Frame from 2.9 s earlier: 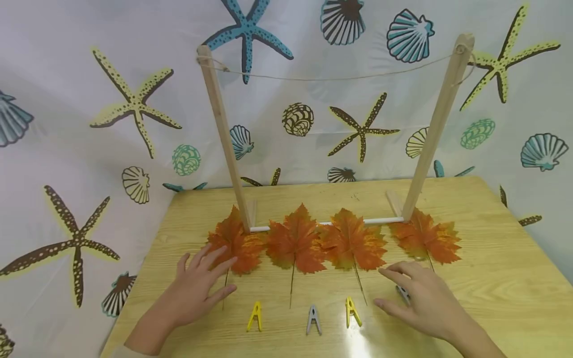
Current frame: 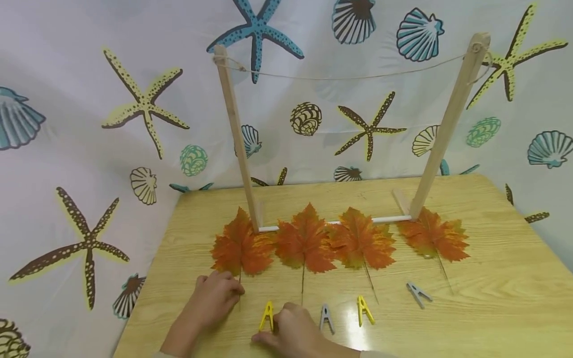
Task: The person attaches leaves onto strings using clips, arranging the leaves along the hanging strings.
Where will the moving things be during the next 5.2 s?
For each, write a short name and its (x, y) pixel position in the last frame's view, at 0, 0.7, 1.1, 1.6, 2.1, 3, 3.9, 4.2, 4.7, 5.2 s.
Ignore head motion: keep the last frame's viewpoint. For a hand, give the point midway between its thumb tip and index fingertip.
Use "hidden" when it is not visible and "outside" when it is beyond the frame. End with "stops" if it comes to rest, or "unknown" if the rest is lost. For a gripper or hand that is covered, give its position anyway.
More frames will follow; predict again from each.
orange maple leaf: (242, 246) (243, 246) (244, 250) (246, 256) (249, 259) (231, 288) (254, 293) (260, 285) (269, 263) (273, 250)
yellow clothespin: (267, 317) (264, 315) (267, 310) (278, 303) (296, 289) (301, 271) (298, 235) (295, 227) (290, 205) (294, 189)
left hand: (233, 285) (236, 286) (241, 288) (247, 289) (258, 284) (265, 267) (259, 231) (258, 225) (259, 209) (260, 197)
right hand: (253, 324) (259, 313) (261, 296) (268, 289) (283, 274) (287, 253) (283, 221) (277, 214) (272, 197) (274, 184)

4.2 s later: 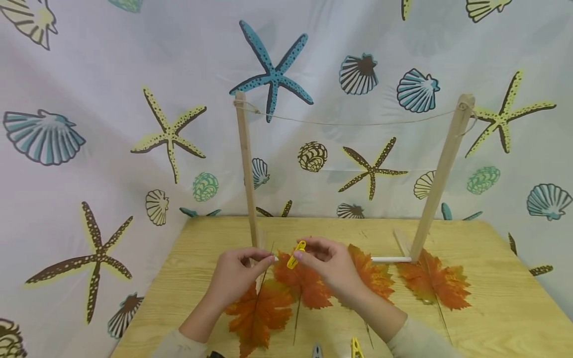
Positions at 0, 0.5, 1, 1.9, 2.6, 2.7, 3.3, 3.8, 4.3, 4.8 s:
orange maple leaf: (258, 312) (268, 290) (273, 276) (279, 249) (281, 231) (280, 229) (284, 217) (283, 207) (282, 199) (278, 191)
yellow clothespin: (296, 255) (293, 231) (297, 217) (288, 187) (286, 162) (285, 160) (282, 137) (277, 117) (278, 105) (277, 111)
left hand: (261, 250) (263, 235) (265, 223) (267, 198) (266, 184) (265, 183) (267, 169) (265, 156) (264, 147) (263, 140)
right hand: (280, 240) (276, 223) (279, 211) (270, 183) (268, 160) (266, 158) (263, 134) (258, 114) (258, 103) (257, 108)

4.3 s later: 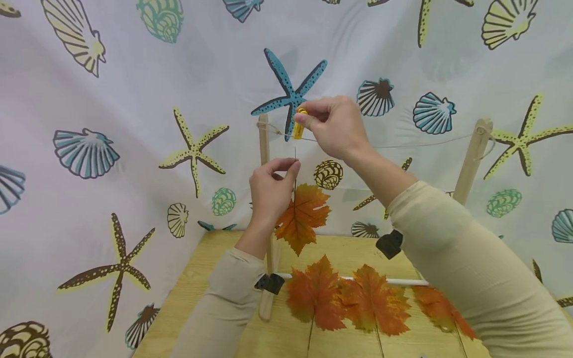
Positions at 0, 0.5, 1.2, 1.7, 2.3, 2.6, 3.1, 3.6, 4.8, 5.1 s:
orange maple leaf: (300, 214) (294, 203) (289, 198) (286, 200) (288, 203) (289, 208) (285, 207) (287, 210) (286, 205) (286, 205)
yellow clothespin: (299, 124) (298, 130) (296, 136) (293, 135) (294, 141) stops
left hand: (284, 164) (283, 157) (280, 154) (276, 151) (279, 158) (280, 162) (271, 164) (271, 164) (276, 183) (279, 190)
right hand: (281, 122) (279, 127) (277, 131) (276, 132) (276, 137) (275, 141) (275, 144) (283, 143) (293, 177) (294, 188)

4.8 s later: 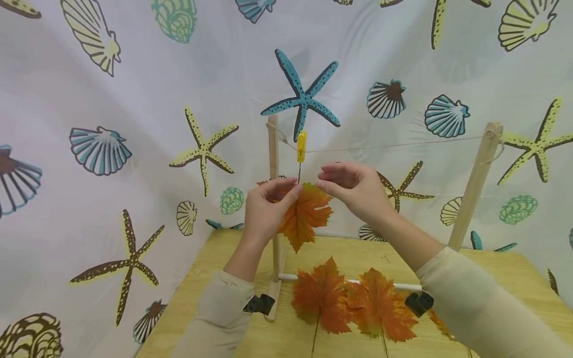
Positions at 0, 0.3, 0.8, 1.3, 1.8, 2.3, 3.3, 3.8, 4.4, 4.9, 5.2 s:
left hand: (284, 184) (287, 191) (290, 201) (292, 210) (289, 217) (291, 231) (293, 256) (293, 268) (295, 283) (299, 295) (301, 301)
right hand: (301, 178) (302, 189) (300, 208) (300, 223) (297, 233) (299, 244) (304, 262) (305, 275) (308, 289) (314, 308) (315, 321)

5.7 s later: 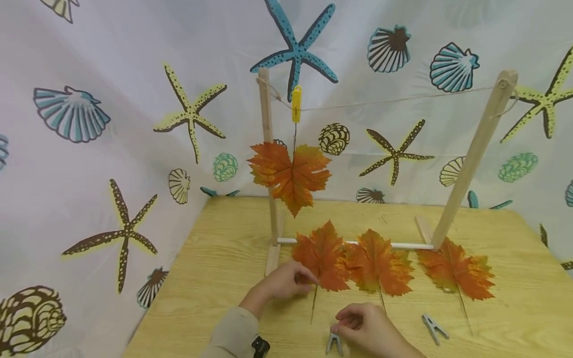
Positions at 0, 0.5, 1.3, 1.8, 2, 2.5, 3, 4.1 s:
orange maple leaf: (321, 258) (321, 258) (319, 258) (314, 256) (312, 254) (308, 255) (298, 259) (285, 273)
grey clothespin: (334, 342) (334, 338) (336, 338) (333, 336) (333, 333) (335, 319) (335, 306) (357, 281)
left hand: (297, 276) (299, 284) (299, 288) (303, 285) (302, 284) (304, 279) (305, 274) (315, 261)
right hand: (314, 309) (314, 323) (311, 334) (314, 329) (316, 323) (317, 305) (320, 289) (338, 261)

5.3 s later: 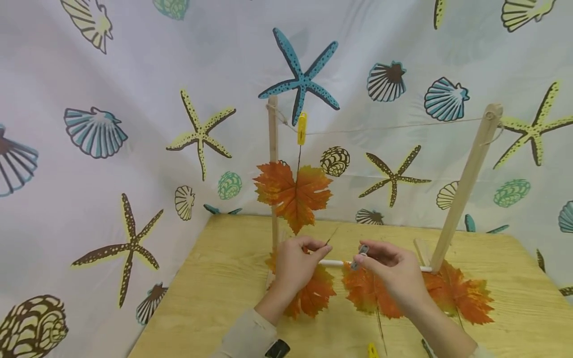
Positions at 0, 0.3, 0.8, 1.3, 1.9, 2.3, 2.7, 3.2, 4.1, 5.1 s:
orange maple leaf: (304, 285) (312, 277) (315, 267) (324, 250) (326, 238) (328, 224) (329, 215) (332, 207) (332, 199) (327, 191)
grey clothespin: (359, 258) (359, 249) (362, 236) (362, 218) (359, 193) (358, 175) (354, 161) (353, 151) (348, 123) (339, 132)
left hand: (311, 240) (315, 232) (319, 220) (322, 205) (322, 191) (324, 182) (323, 174) (324, 167) (324, 157) (321, 155)
right hand: (336, 241) (336, 234) (337, 224) (338, 205) (334, 182) (333, 165) (330, 152) (330, 141) (326, 118) (316, 125)

